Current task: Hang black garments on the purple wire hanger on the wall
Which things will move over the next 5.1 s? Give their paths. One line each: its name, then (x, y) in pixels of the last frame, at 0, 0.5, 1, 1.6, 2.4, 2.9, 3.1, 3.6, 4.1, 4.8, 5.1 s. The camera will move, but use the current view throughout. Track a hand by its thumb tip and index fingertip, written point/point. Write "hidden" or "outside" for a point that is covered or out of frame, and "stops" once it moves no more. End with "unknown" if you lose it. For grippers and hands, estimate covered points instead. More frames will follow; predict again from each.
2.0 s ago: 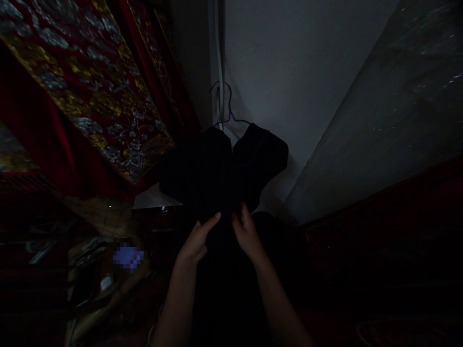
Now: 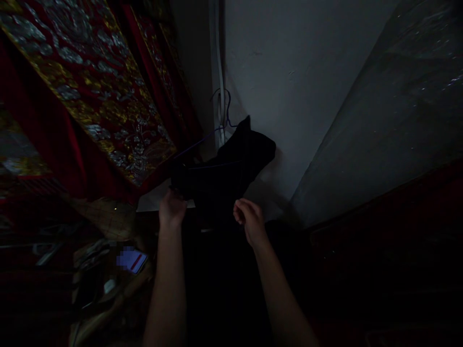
black short-sleeved dress: (224, 227) (227, 273) (231, 244) (229, 246) (242, 226) (232, 223) (248, 213) (222, 262) (226, 233) stops
purple wire hanger: (226, 125) (226, 125) (226, 125) (238, 121) (224, 121) (228, 123) (256, 91) (214, 175) (224, 121) (220, 126) (220, 126)
left hand: (176, 188)/(180, 193) (213, 203)/(215, 202) (223, 223)/(224, 218) (187, 178)/(185, 184) (193, 138)/(199, 141) (186, 139)/(189, 142) (205, 131)/(208, 125) (216, 176)/(212, 184) (223, 117)/(222, 123) (207, 204)/(208, 200) (214, 224)/(215, 216)
right hand: (236, 200)/(235, 211) (234, 217)/(233, 218) (238, 164)/(232, 159) (252, 165)/(263, 176) (292, 127)/(284, 140) (292, 136)/(281, 150) (327, 132)/(316, 135) (245, 262)/(237, 248) (231, 191)/(231, 210) (224, 230)/(224, 243) (224, 228)/(225, 244)

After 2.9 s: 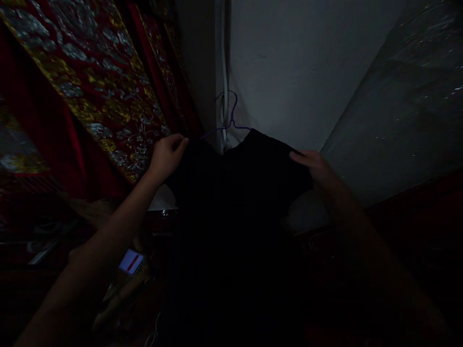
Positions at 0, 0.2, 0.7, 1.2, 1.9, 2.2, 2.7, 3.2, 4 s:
black short-sleeved dress: (233, 227) (250, 218) (223, 267) (226, 236) (227, 237) (226, 234) (224, 228) (225, 234) (219, 231)
purple wire hanger: (231, 125) (262, 95) (218, 178) (228, 123) (224, 128) stops
left hand: (189, 140)/(191, 143) (209, 133)/(212, 127) (219, 179)/(214, 187) (226, 119)/(225, 126) (208, 207)/(208, 203) (214, 227)/(215, 219) (236, 232)/(238, 236) (227, 164)/(229, 155) (165, 177)/(171, 177)
right hand: (296, 141)/(284, 155) (333, 138)/(321, 140) (247, 268)/(238, 253) (232, 194)/(231, 213) (224, 233)/(224, 246) (224, 231)/(225, 248) (234, 175)/(234, 187) (230, 153)/(231, 169) (232, 201)/(231, 212)

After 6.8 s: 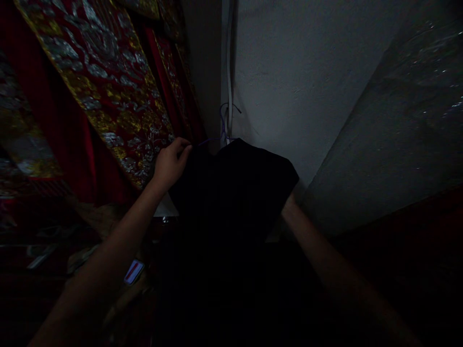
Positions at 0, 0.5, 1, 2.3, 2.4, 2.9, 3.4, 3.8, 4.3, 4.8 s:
black short-sleeved dress: (230, 231) (219, 234) (206, 249) (229, 238) (229, 238) (228, 232) (226, 235) (230, 238) (227, 235) (228, 230)
purple wire hanger: (224, 135) (188, 147) (227, 161) (236, 137) stops
left hand: (192, 147)/(193, 146) (198, 150)/(197, 143) (214, 180)/(223, 180) unknown

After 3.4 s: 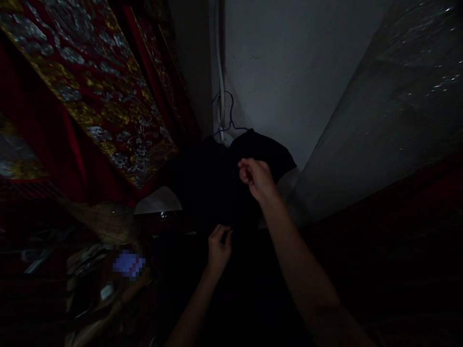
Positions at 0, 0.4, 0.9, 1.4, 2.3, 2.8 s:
black short-sleeved dress: (226, 224) (230, 225) (227, 223) (227, 219) (239, 255) (238, 244)
left hand: (230, 230)/(233, 232) (222, 189)/(222, 176) (219, 151)/(220, 151) (188, 191)/(188, 194) (229, 200)/(233, 187) (228, 214)/(229, 198)
right hand: (240, 163)/(238, 171) (233, 159)/(231, 171) (233, 171)/(230, 179) (242, 211)/(242, 223) (239, 201)/(238, 202) (233, 182)/(221, 173)

